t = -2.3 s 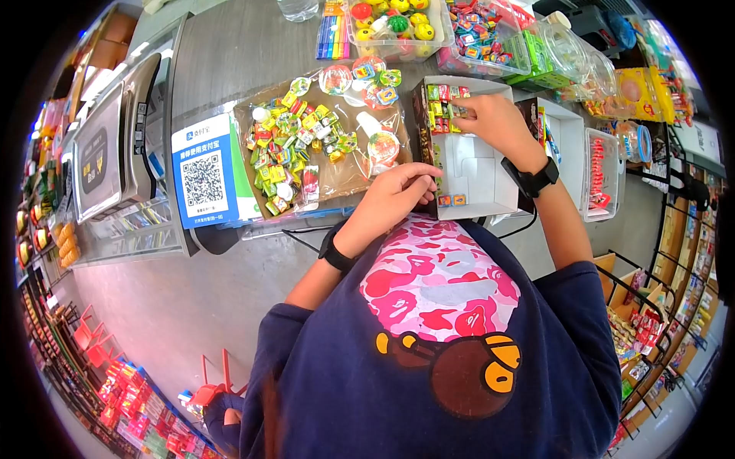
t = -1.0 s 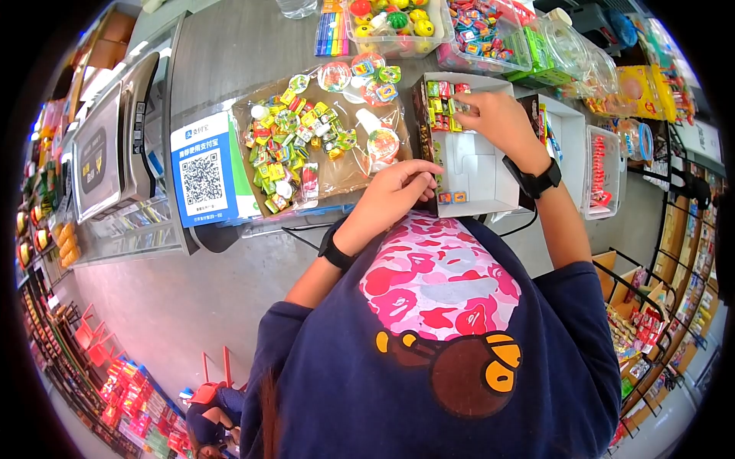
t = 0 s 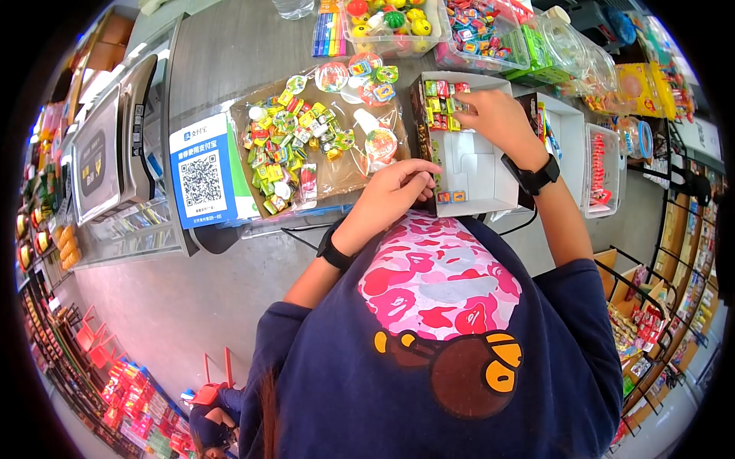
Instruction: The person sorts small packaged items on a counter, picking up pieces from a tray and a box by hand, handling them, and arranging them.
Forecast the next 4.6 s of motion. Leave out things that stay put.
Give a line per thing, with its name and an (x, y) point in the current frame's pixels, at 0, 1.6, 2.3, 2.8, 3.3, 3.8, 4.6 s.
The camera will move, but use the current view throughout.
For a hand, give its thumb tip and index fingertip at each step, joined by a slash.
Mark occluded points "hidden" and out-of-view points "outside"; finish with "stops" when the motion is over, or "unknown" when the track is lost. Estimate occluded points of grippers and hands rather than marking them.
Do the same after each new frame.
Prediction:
red and white wrapped gum pieces: (459, 106) (466, 101) (459, 95) (455, 94) (458, 92) stops
right hand: (460, 112)/(458, 98) (461, 107)/(470, 99) (458, 101)/(462, 91) (458, 99)/(459, 91) (456, 92)/(459, 90) (468, 95)/(474, 90) (460, 107)/(464, 105)

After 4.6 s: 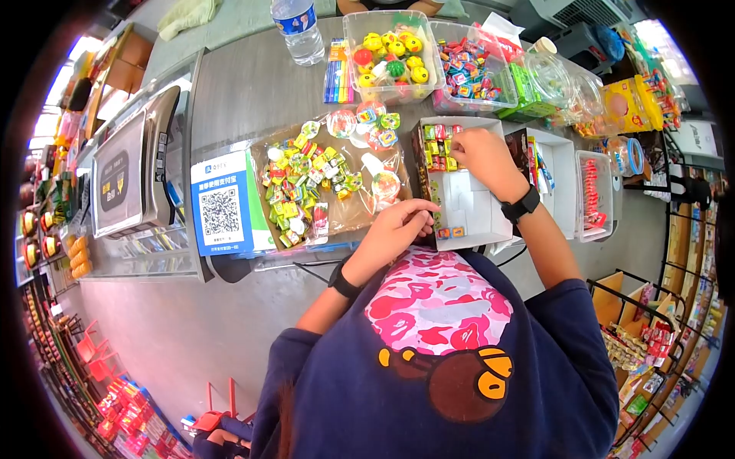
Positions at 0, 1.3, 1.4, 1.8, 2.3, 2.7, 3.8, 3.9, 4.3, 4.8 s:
right hand: (456, 148)/(459, 146) (458, 168)/(460, 158) (460, 166)/(460, 156) (460, 165)/(461, 160) (458, 172)/(466, 163) (454, 170)/(464, 162) (462, 170)/(476, 160) (462, 170)/(475, 160) (465, 155)/(481, 150) (462, 155)/(476, 151)

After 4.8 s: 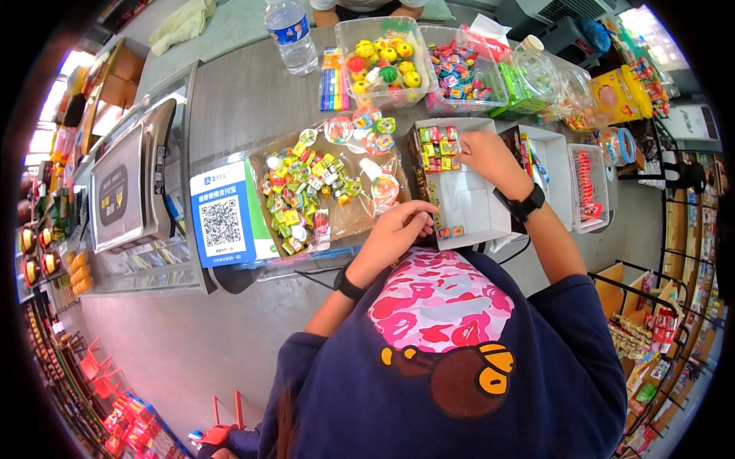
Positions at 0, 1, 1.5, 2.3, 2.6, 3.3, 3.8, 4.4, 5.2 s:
left hand: (425, 212)/(435, 209) (424, 212)/(435, 209) (423, 213)/(435, 209) (423, 213)/(435, 210) (397, 208)/(403, 199) (339, 205)/(334, 185) (325, 189)/(315, 171) (318, 209)/(318, 187) (327, 208)/(328, 180)
right hand: (457, 155)/(470, 151) (453, 170)/(446, 158) (451, 170)/(445, 157) (450, 167)/(450, 159) (457, 176)/(469, 163) (449, 217)/(460, 208) (452, 213)/(461, 205) (449, 217)/(458, 208) (444, 221)/(454, 211)

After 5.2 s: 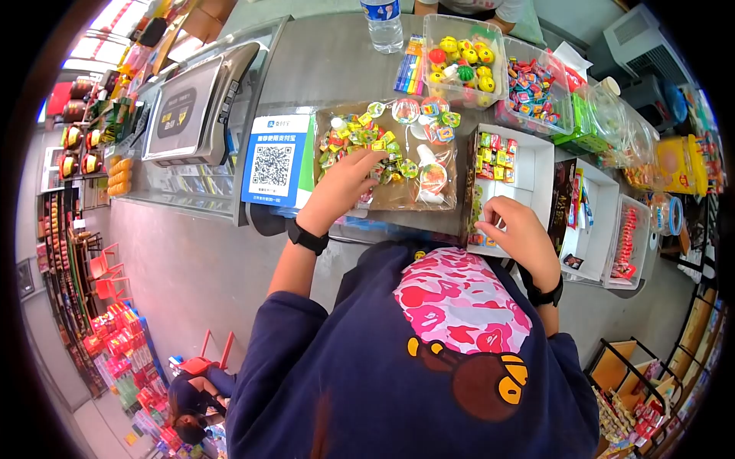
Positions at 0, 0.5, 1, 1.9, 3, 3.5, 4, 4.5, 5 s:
small stack of white, green and red gum pieces: hidden (370, 168) (453, 193) (463, 207) (462, 210) (468, 207) (472, 206) (475, 205) (479, 205)
left hand: (375, 178)/(383, 152) (372, 176)/(380, 159) (449, 193)/(452, 172) (457, 181)/(463, 206) (455, 192)/(462, 219) (465, 194)/(472, 220) (466, 210)/(471, 212) (473, 215)/(468, 215) (471, 194)/(478, 206)
right hand: (480, 223)/(492, 217) (482, 222)/(495, 217) (458, 204)/(452, 170) (466, 217)/(469, 191) (509, 203)/(501, 178) (479, 219)/(477, 198) (480, 223)/(468, 200) (488, 223)/(476, 202) (484, 214)/(482, 190)

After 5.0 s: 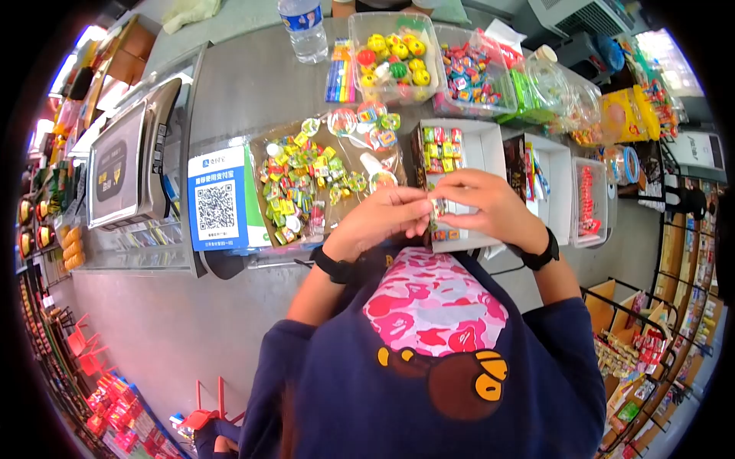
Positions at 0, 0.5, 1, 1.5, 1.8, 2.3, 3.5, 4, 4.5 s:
small stack of white, green and red gum pieces: (438, 208) (431, 198) (456, 141) (454, 138) (448, 136) (459, 134) stops
left hand: (428, 199)/(437, 208) (423, 187)/(429, 207) (428, 194)/(435, 201) (429, 194)/(436, 204) (428, 195)/(435, 205) (422, 197)/(431, 202) (360, 201)/(361, 187) (310, 193)/(290, 170) (307, 184)/(296, 180)
right hand: (445, 215)/(438, 192) (436, 209)/(433, 183) (452, 145)/(455, 134) (452, 144)/(461, 137) (449, 142)/(456, 133) (461, 139)/(471, 133) (463, 140)/(470, 140) (449, 172)/(446, 160) (432, 192)/(427, 180)

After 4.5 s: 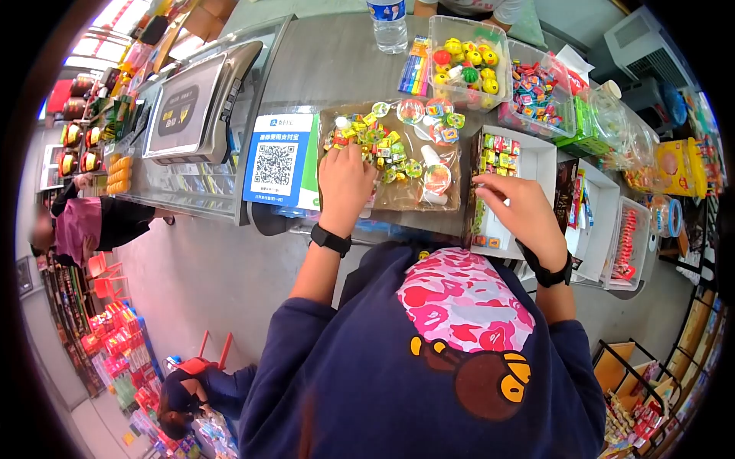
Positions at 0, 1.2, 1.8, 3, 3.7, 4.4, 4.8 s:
small stack of green and white gum pieces: hidden hidden (463, 204) (453, 213) (451, 208) (454, 222) (458, 221)
left hand: (366, 161)/(357, 155) (388, 162)/(387, 149) (454, 189)/(464, 188) (458, 226)/(461, 201) (454, 219)/(466, 201) (462, 234)/(479, 194) (463, 217)/(476, 207)
right hand: (482, 190)/(479, 178) (477, 211)/(473, 202) (472, 212)/(466, 182) (464, 227)/(462, 208) (457, 223)/(455, 197) (462, 228)/(451, 207) (468, 234)/(463, 206)

